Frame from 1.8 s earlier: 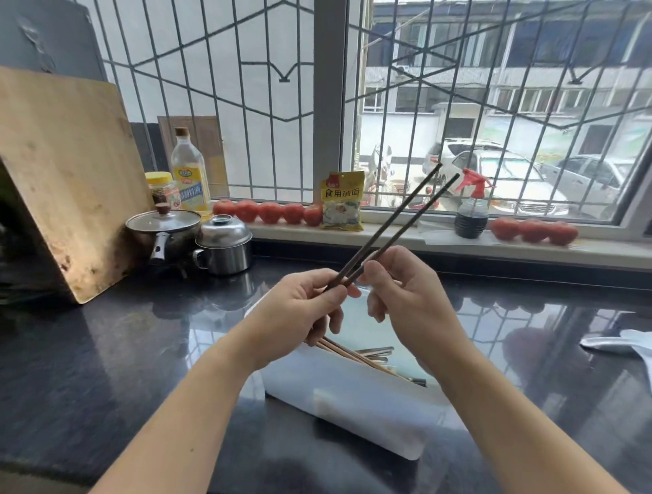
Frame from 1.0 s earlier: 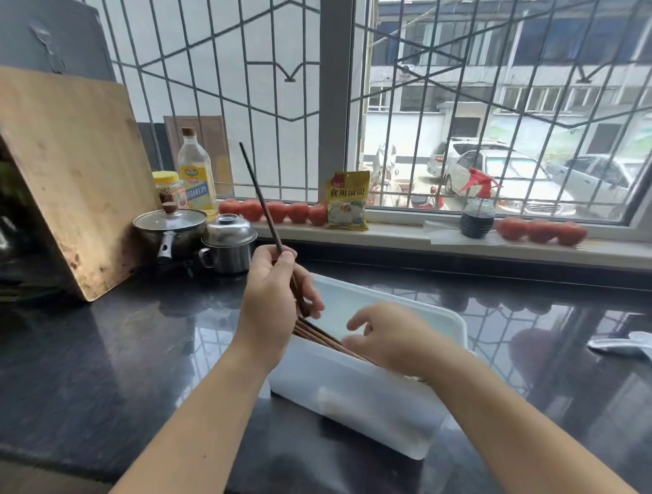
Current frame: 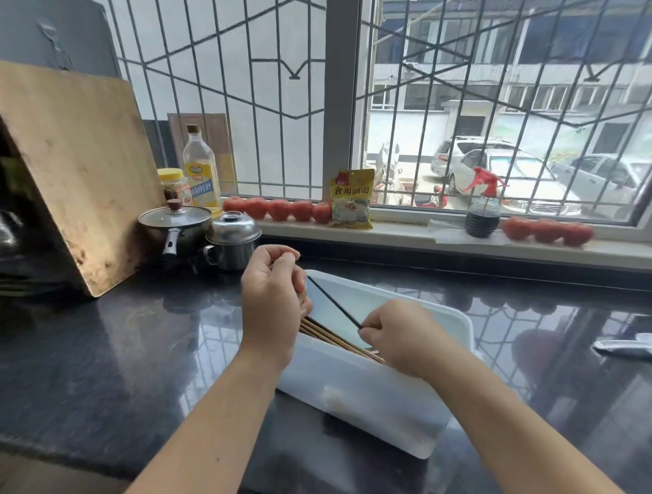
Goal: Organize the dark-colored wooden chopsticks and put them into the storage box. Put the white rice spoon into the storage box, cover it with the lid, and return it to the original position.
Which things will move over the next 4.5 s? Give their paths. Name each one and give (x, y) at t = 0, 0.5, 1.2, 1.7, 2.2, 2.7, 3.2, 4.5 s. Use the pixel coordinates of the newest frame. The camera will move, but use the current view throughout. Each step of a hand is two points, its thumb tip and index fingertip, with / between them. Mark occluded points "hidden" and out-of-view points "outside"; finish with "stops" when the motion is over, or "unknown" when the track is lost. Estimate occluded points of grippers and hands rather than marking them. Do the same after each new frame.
white rice spoon: (645, 339) (645, 339) outside outside outside (520, 337) (533, 335) (233, 243)
white rice spoon: (621, 345) (621, 345) (621, 345) (621, 345) (621, 345) (621, 345) (572, 319) (355, 324)
left hand: (286, 260)/(298, 260) (315, 268)/(327, 273) (556, 413)/(542, 408) (543, 411)/(537, 404) (539, 406)/(539, 399) (502, 349)/(513, 364) (510, 350)/(516, 371) (246, 268)/(256, 280)
right hand: (365, 329)/(365, 342) (375, 279)/(367, 290) outside outside outside (535, 380)/(517, 369) (530, 325)/(538, 334) (407, 329)/(379, 331)

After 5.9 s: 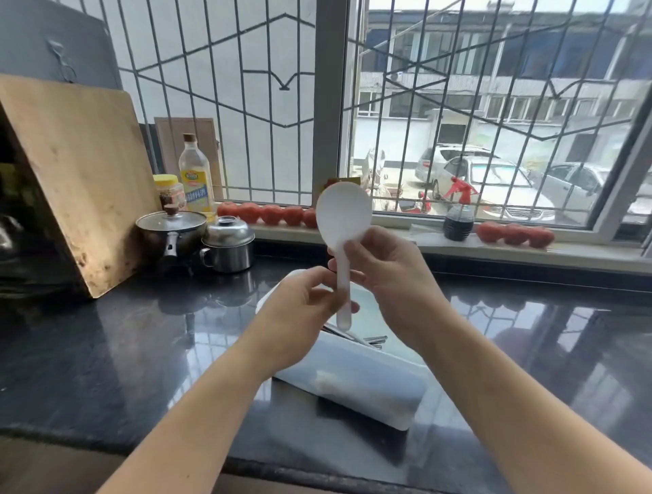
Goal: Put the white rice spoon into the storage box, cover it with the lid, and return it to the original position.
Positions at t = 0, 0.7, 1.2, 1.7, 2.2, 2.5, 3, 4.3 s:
green plastic lid: hidden hidden (399, 334) (423, 239) (382, 289) (383, 291) (380, 303) (460, 287)
translucent plastic storage box: (346, 362) (346, 362) (346, 362) (371, 343) (378, 350) (378, 350) (375, 354) (448, 330)
left hand: (343, 286)/(349, 293) (293, 307)/(303, 309) (292, 310)/(304, 326) (310, 305)/(306, 311) (302, 269)/(291, 255) (297, 268)/(297, 256) (303, 294)/(303, 301) (406, 274)/(400, 261)
right hand: (346, 241)/(338, 242) (463, 268)/(448, 268) (451, 340)/(446, 346) (470, 253)/(469, 242) (453, 315)/(446, 305) (451, 307)/(450, 305) (454, 302)/(440, 307) (465, 328)/(466, 284)

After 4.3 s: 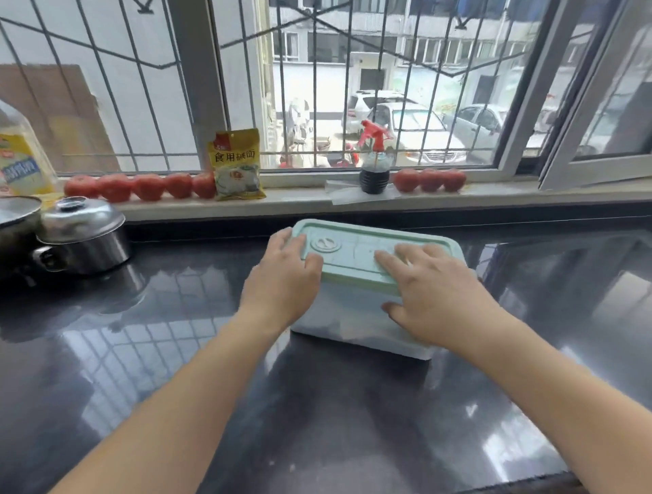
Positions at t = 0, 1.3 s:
green plastic lid: (372, 255) outside
translucent plastic storage box: (365, 306) outside
left hand: (309, 248)/(303, 231) (576, 181)/(568, 181)
right hand: (380, 303)/(378, 250) outside

